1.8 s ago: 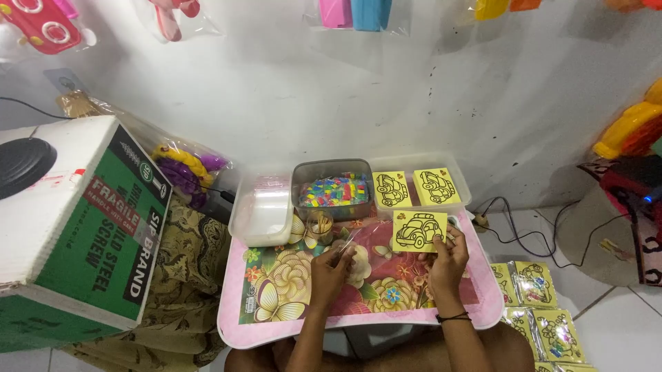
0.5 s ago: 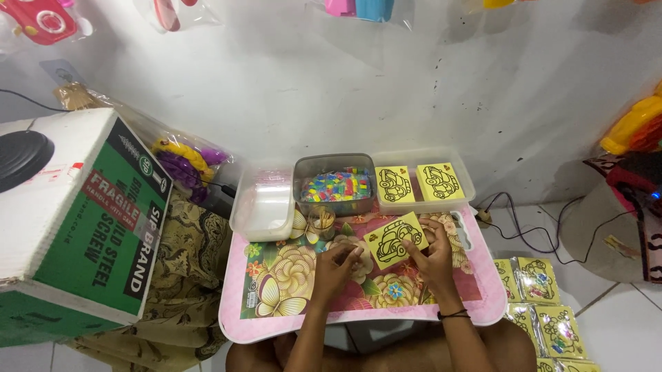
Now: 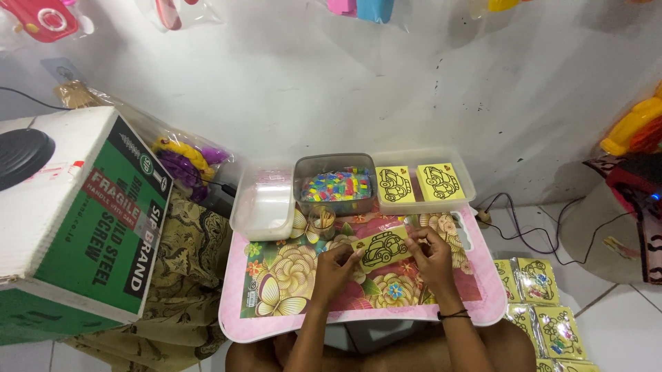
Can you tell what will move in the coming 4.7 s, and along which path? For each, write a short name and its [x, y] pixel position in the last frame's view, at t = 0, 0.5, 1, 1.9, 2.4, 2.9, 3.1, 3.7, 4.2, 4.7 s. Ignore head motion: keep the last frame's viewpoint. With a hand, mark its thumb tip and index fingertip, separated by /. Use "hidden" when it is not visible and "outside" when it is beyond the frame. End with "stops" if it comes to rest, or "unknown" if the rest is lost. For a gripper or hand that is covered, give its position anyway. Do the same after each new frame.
yellow car picture card: [383, 249] [375, 251] [375, 250] [362, 258] stops
clear plastic sleeve: [385, 237] [385, 237] [398, 236] [400, 241] [413, 237] hidden hidden hidden [409, 226] [407, 233]
strip of multicolored sand packets: hidden hidden hidden hidden hidden hidden hidden [343, 181] [409, 216] [403, 233]
left hand: [364, 251]/[364, 262] [362, 251]/[358, 265] [365, 252]/[364, 261] [367, 256]/[359, 262] [369, 253]/[359, 264] [363, 248]/[364, 248] [363, 246]/[362, 248] [362, 248]/[363, 245] stops
right hand: [407, 240]/[408, 243] [408, 244]/[400, 241] [410, 245]/[401, 237] [404, 247]/[395, 252] [433, 226]/[426, 233] [336, 183]/[323, 185] [314, 192]/[300, 189] [339, 184]/[335, 183] [420, 221]/[415, 210] [415, 234]/[417, 216]

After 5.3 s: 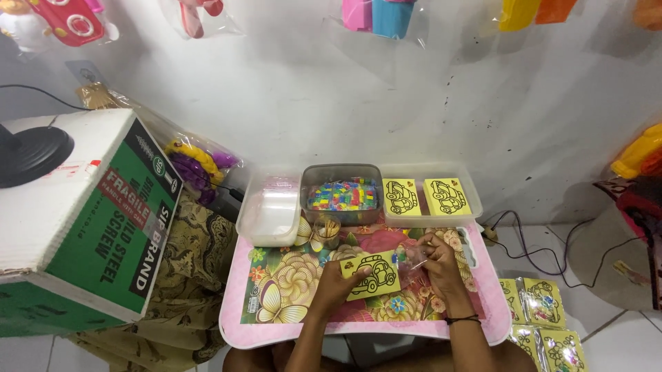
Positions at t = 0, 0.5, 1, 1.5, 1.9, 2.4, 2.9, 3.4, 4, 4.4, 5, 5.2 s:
yellow car picture card: [370, 275] [371, 278] [375, 282] [376, 287] [378, 287] [377, 287] [375, 285] [367, 269] [370, 268] [368, 270] [371, 278] [371, 277]
clear plastic sleeve: [408, 258] [409, 264] [412, 272] [417, 281] [414, 279] [415, 279] [413, 276] [406, 256] [405, 255] hidden hidden hidden
strip of multicolored sand packets: [397, 257] [393, 260] [384, 269] [376, 273] [371, 269] [370, 271] [362, 268] [350, 255] [350, 257] [349, 258] stops
left hand: [372, 268]/[367, 276] [372, 270]/[357, 282] [377, 276]/[370, 284] [378, 278]/[375, 281] [375, 272]/[352, 283] [374, 271]/[351, 283] [368, 267]/[354, 286] [356, 255]/[360, 278] [358, 255]/[358, 280] [362, 254]/[358, 280] [361, 263]/[354, 283] [358, 260]/[352, 283]
right hand: [411, 252]/[417, 247] [411, 260]/[419, 255] [395, 268]/[399, 254] [393, 272]/[384, 261] [388, 271]/[391, 274] [387, 273]/[395, 276] [397, 263]/[399, 270] [416, 251]/[409, 257] [423, 244]/[420, 249] [385, 242]/[370, 231] [343, 244]/[324, 232] [345, 237]/[338, 235]

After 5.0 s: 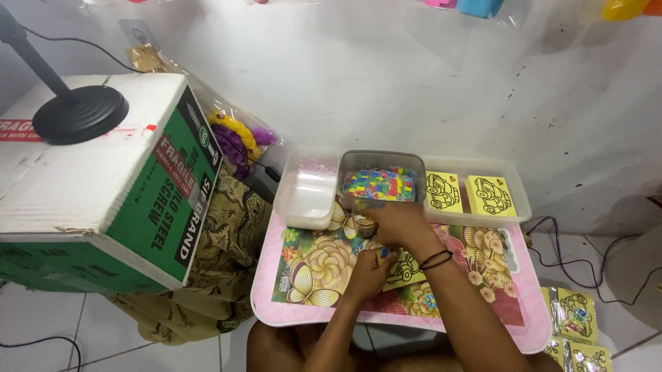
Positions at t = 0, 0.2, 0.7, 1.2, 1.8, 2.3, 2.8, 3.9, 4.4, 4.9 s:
yellow car picture card: [404, 271] [406, 270] [407, 269] [406, 268] [402, 262] [398, 259] [400, 258] [402, 264] stops
clear plastic sleeve: hidden hidden hidden hidden [404, 244] [397, 241] [397, 241] [435, 258] stops
small wooden stick: hidden hidden hidden [369, 218] [485, 218] [482, 237] [476, 240] [414, 258] hidden hidden
left hand: [395, 254]/[387, 274] [394, 252]/[386, 274] [397, 251]/[386, 275] [398, 250]/[386, 275] [389, 250]/[388, 268] [387, 245]/[394, 253] [388, 243]/[397, 254] [402, 257]/[396, 263] [411, 266]/[400, 263] [405, 270]/[396, 266]
right hand: [380, 233]/[359, 219] [381, 227]/[373, 223] [377, 225]/[372, 223] [374, 218]/[370, 219] [477, 224]/[476, 223] [482, 239]/[478, 241] [474, 246]/[471, 247] [415, 266]/[413, 256] [421, 261]/[422, 254] [426, 263]/[411, 258]

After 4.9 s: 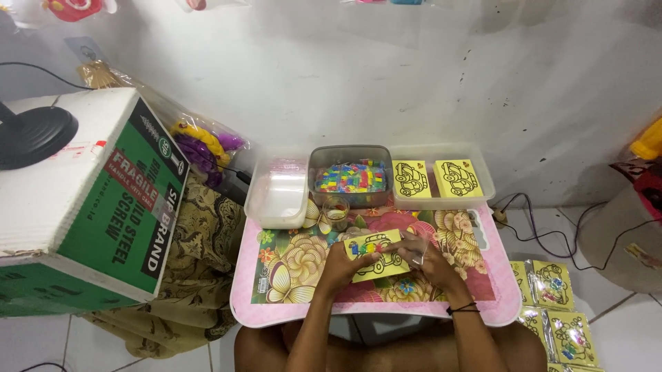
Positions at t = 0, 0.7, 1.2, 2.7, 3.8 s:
yellow car picture card: [376, 255] [376, 253] [387, 238] [395, 263] [396, 261]
clear plastic sleeve: [408, 248] [399, 247] [389, 237] [395, 260] [396, 259]
strip of multicolored sand packets: [366, 248] [363, 246] [382, 247] [397, 272] [396, 272]
left hand: [379, 258]/[371, 255] [380, 255]/[372, 249] [374, 244]/[375, 254] [368, 239]/[370, 234] [391, 261]/[391, 256]
right hand: [395, 249]/[382, 245] [419, 228]/[389, 252] [414, 237]/[442, 204] [410, 238]/[407, 235] [410, 237]/[409, 235]

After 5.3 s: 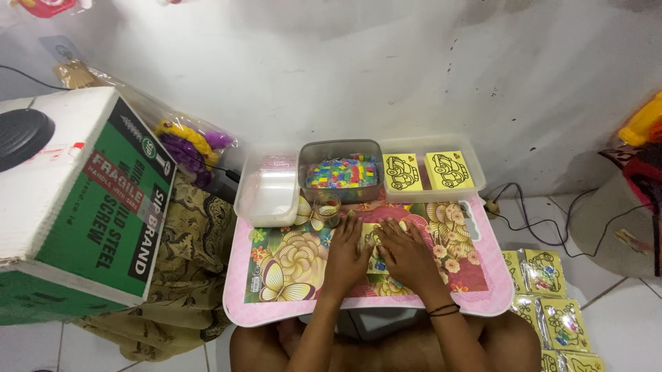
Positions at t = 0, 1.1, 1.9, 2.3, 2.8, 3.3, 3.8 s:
yellow car picture card: [376, 250] [388, 256] [433, 258] [559, 319] outside outside [537, 369]
clear plastic sleeve: [376, 250] [388, 256] [433, 258] [559, 319] outside outside [537, 369]
strip of multicolored sand packets: [380, 263] [388, 267] [432, 268] [555, 329] outside hidden hidden
left hand: [374, 243]/[363, 221] [364, 243]/[361, 221] [362, 250]/[368, 240] [361, 251]/[367, 246] stops
right hand: [378, 246]/[373, 230] [401, 240]/[414, 205] [443, 236]/[448, 235] [594, 312]/[595, 313] outside [562, 371]/[567, 363] [529, 366]/[534, 345]

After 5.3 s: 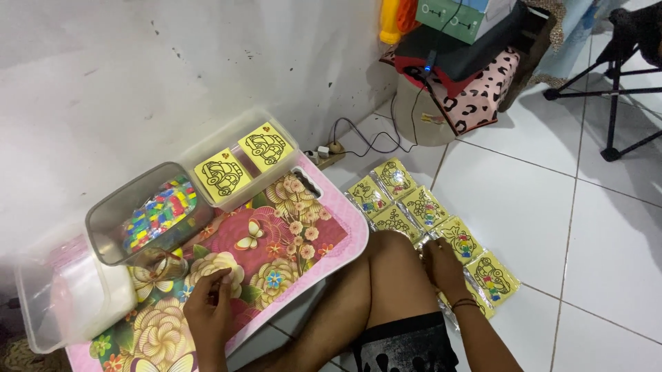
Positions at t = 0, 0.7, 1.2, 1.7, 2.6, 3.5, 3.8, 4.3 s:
clear plastic sleeve: hidden hidden hidden hidden hidden [154, 287] [232, 242] [227, 257]
left hand: [226, 280]/[229, 273] [228, 277]/[230, 270] [217, 278]/[219, 267] [96, 295]/[94, 292] [96, 307]/[99, 324] [148, 288]/[153, 276] [232, 287]/[235, 277] [202, 283]/[180, 262]
right hand: [426, 256]/[427, 252] [273, 237]/[261, 229] [242, 251]/[235, 241] [245, 252]/[237, 243] [246, 252]/[240, 242] [249, 235]/[247, 239] [264, 238]/[258, 238] [254, 233]/[251, 227]

